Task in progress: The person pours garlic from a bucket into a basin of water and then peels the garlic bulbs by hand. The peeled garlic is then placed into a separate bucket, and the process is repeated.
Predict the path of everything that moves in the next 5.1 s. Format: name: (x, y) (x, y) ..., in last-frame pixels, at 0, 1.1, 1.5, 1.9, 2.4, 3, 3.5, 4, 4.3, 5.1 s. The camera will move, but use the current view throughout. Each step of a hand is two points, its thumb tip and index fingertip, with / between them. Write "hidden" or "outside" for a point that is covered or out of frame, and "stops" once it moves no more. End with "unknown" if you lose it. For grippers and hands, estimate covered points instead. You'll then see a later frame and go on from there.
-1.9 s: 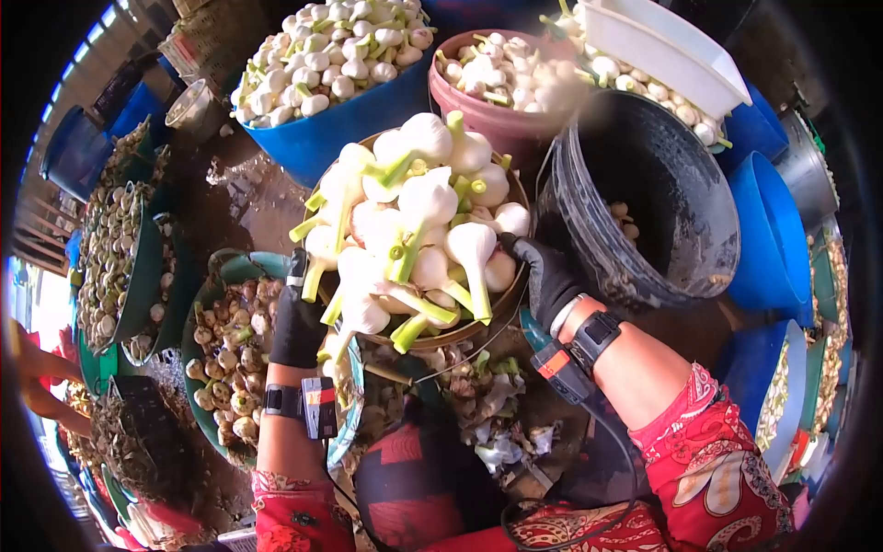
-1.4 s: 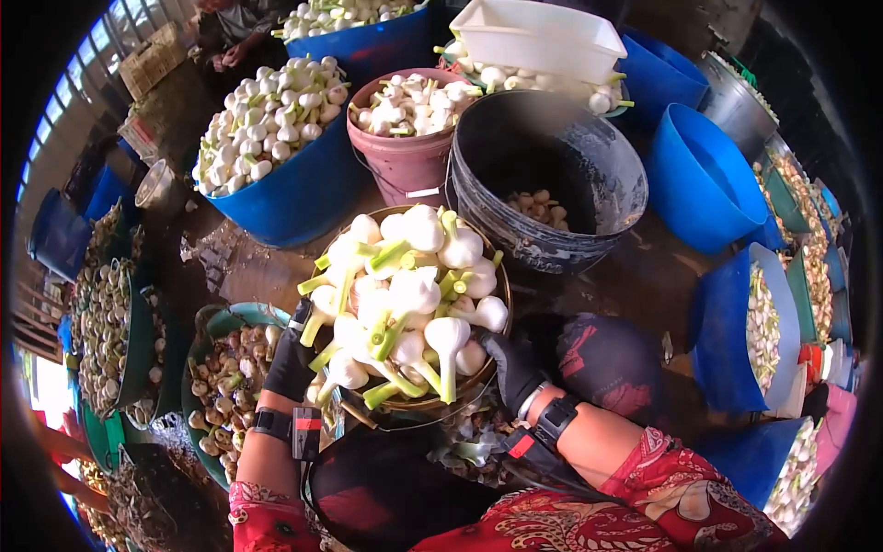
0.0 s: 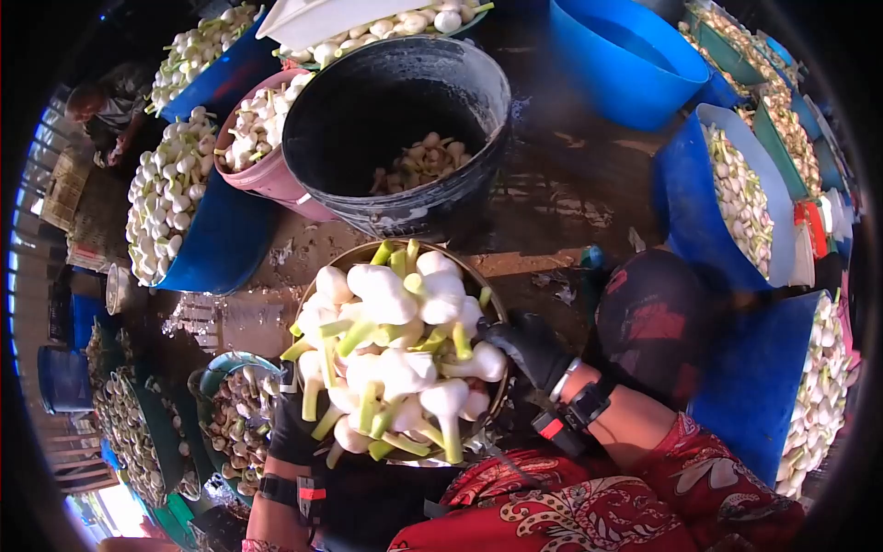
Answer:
yellow-rimmed oil bucket: (400, 356) (558, 270) (588, 230) (582, 218) (596, 176) (616, 167) (620, 195) (735, 171) (758, 175) (805, 195)
left hand: (324, 381)/(333, 363) (492, 252)/(491, 235) (527, 272)/(524, 235) (496, 257)/(490, 236) (559, 197)/(554, 183) (624, 175)/(620, 162) (568, 152)/(558, 142) (710, 91)/(704, 96) (763, 105)/(759, 99) (828, 152)/(825, 150)
right hand: (483, 327)/(481, 329) (627, 291)/(625, 291) (639, 216)/(632, 213) (642, 200)/(636, 204) (640, 205)/(629, 206) (671, 225)/(671, 217) (654, 211)/(649, 207) (750, 211)/(747, 204) (758, 215)/(754, 207) (811, 217)/(819, 231)

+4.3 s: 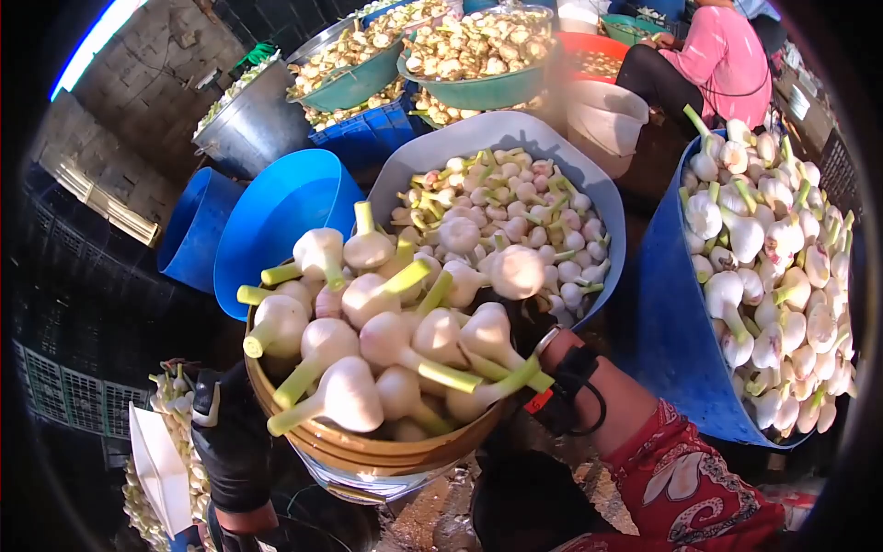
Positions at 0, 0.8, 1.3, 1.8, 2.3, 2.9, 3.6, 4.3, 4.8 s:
yellow-rimmed oil bucket: (386, 379) (427, 332) (417, 325) (434, 310) (350, 219) (262, 358) outside outside outside
left hand: (252, 388)/(252, 363) (364, 144)/(378, 130) (208, 308)/(220, 280) (288, 382)/(295, 359) (170, 307)/(188, 285) (144, 332)/(168, 302) unknown
right hand: (482, 317)/(471, 309) (502, 306)/(564, 225) (572, 251)/(593, 225) (586, 240)/(599, 219) (546, 203)/(541, 176) (455, 237)/(457, 212) outside outside outside

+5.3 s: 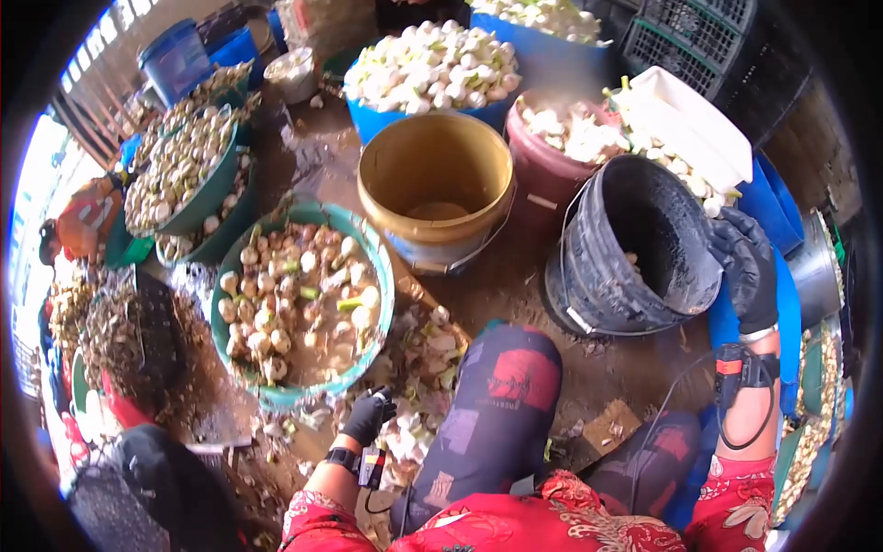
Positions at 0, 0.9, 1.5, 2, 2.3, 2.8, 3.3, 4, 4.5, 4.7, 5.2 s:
garlic bulb with green stem: hidden hidden hidden hidden hidden (365, 300) (365, 300) (366, 297) (368, 330) (365, 333) (367, 341)
left hand: (388, 390)/(391, 386) (392, 404)/(388, 395) (348, 415)/(338, 404) (342, 502)/(323, 486) (340, 528)/(322, 518) (239, 449)/(228, 431) (335, 326)/(322, 317) (329, 303)/(335, 299) (335, 333)/(347, 330) (334, 341)/(343, 333) (345, 352)/(343, 339)
right hand: (730, 233)/(722, 217) (632, 251)/(622, 233) (610, 254)/(621, 231) (606, 248)/(602, 243) (609, 248)/(604, 242) (601, 237)/(602, 236) (399, 351)/(404, 334) (372, 319)/(363, 266) (374, 348)/(361, 310) (371, 336)/(359, 310) (376, 320)/(355, 331)

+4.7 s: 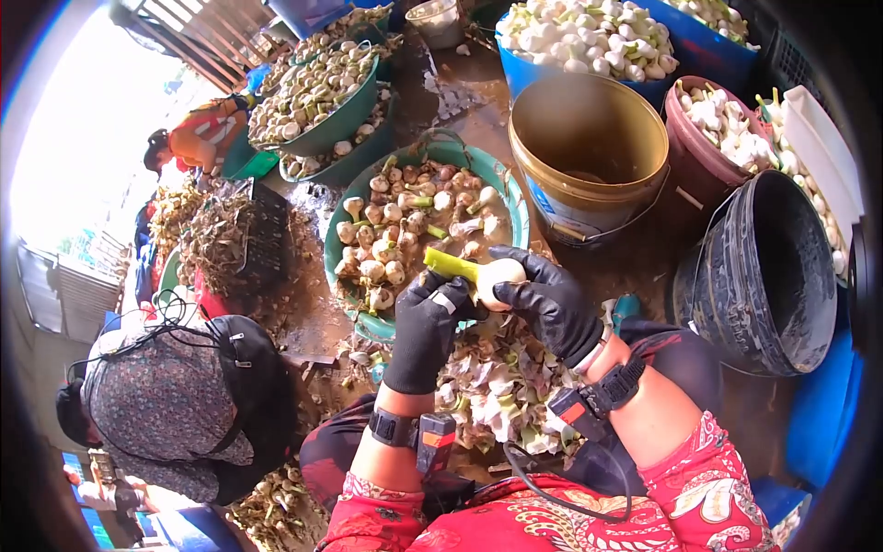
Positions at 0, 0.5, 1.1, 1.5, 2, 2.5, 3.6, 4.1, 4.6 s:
garlic bulb with green stem: (494, 282) (494, 291) (488, 302) (486, 297) (483, 294) (441, 278) (477, 338) (490, 316) (429, 282)
left hand: (458, 282)/(470, 276) (467, 296)/(469, 283) (441, 308)/(449, 277) (453, 307)/(448, 290) (440, 323)/(441, 298) (403, 274)/(415, 258) (460, 297)/(464, 271) (463, 311)/(465, 287) (407, 284)/(413, 272)
right hand: (501, 287)/(493, 256) (511, 270)/(484, 276) (496, 303)/(474, 276) (481, 328)/(487, 266) (501, 286)/(483, 263) (504, 372)/(490, 362) (484, 304)/(467, 331) (487, 283)/(477, 274) (526, 317)/(519, 278)

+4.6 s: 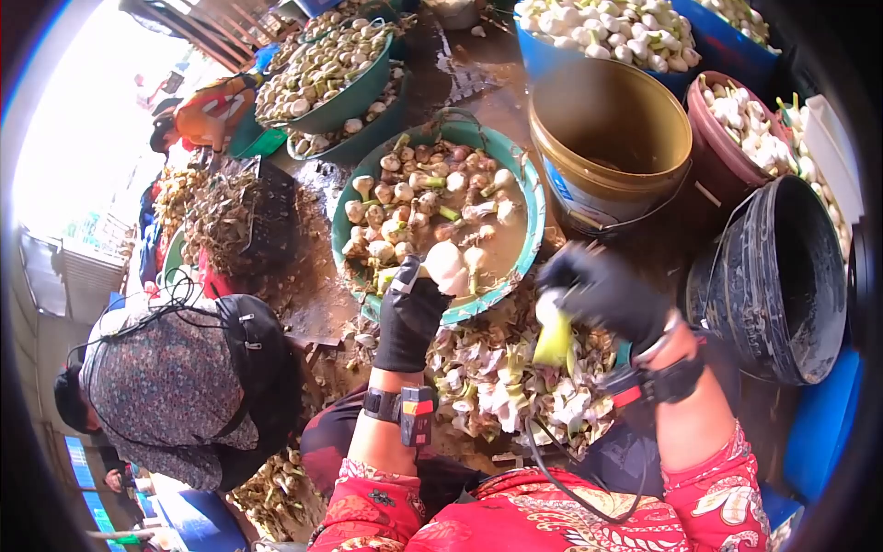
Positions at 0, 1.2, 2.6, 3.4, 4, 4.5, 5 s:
garlic bulb with green stem: (444, 266) (473, 171) hidden hidden hidden hidden hidden
garlic bulb with green stem: hidden hidden (529, 284) (472, 344) (476, 395) (526, 356) (488, 374)
left hand: (421, 267)/(426, 256) (433, 208)/(443, 194) (491, 323)/(495, 310) (430, 355)/(448, 342) (450, 382)/(449, 361) (490, 353)/(501, 333) (442, 363)/(460, 352)
right hand: (548, 309)/(541, 266) (545, 320)/(540, 316) (527, 297)/(518, 270) (469, 364)/(473, 310) (480, 370)/(456, 374) (543, 320)/(516, 330) (557, 401)/(557, 380)

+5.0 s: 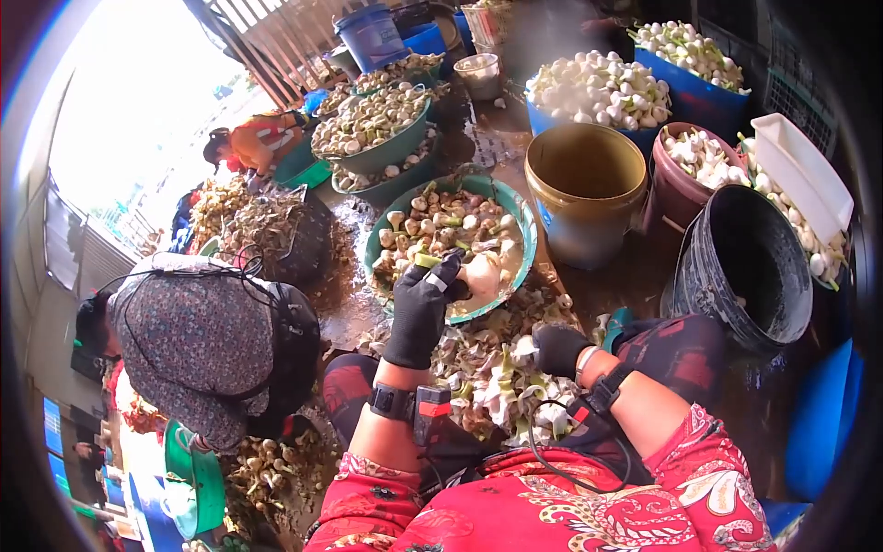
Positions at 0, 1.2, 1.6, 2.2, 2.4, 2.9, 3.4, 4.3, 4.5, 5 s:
garlic bulb with green stem: (477, 275) (477, 279) (460, 259) (519, 286) (553, 173) hidden hidden hidden hidden hidden
brown-skinned garlic bulb: hidden hidden hidden hidden hidden hidden (479, 256) (465, 263) (474, 277) (485, 279)
left hand: (452, 260)/(462, 261) (454, 273)/(461, 261) (422, 258)/(441, 257) (487, 278)/(500, 276) (477, 283)/(483, 281) (465, 276)/(450, 269) (463, 253)/(471, 254) (448, 265)/(455, 262) (458, 276)/(462, 270) (464, 287)/(469, 282)
right hand: (535, 357)/(536, 344) (496, 285)/(495, 270) (523, 323)/(520, 313) (524, 282)/(514, 259) (571, 179)/(555, 181) (523, 226)/(525, 232) (484, 264)/(488, 243) (465, 273)/(463, 244) (476, 268)/(472, 259) (492, 260)/(481, 268)

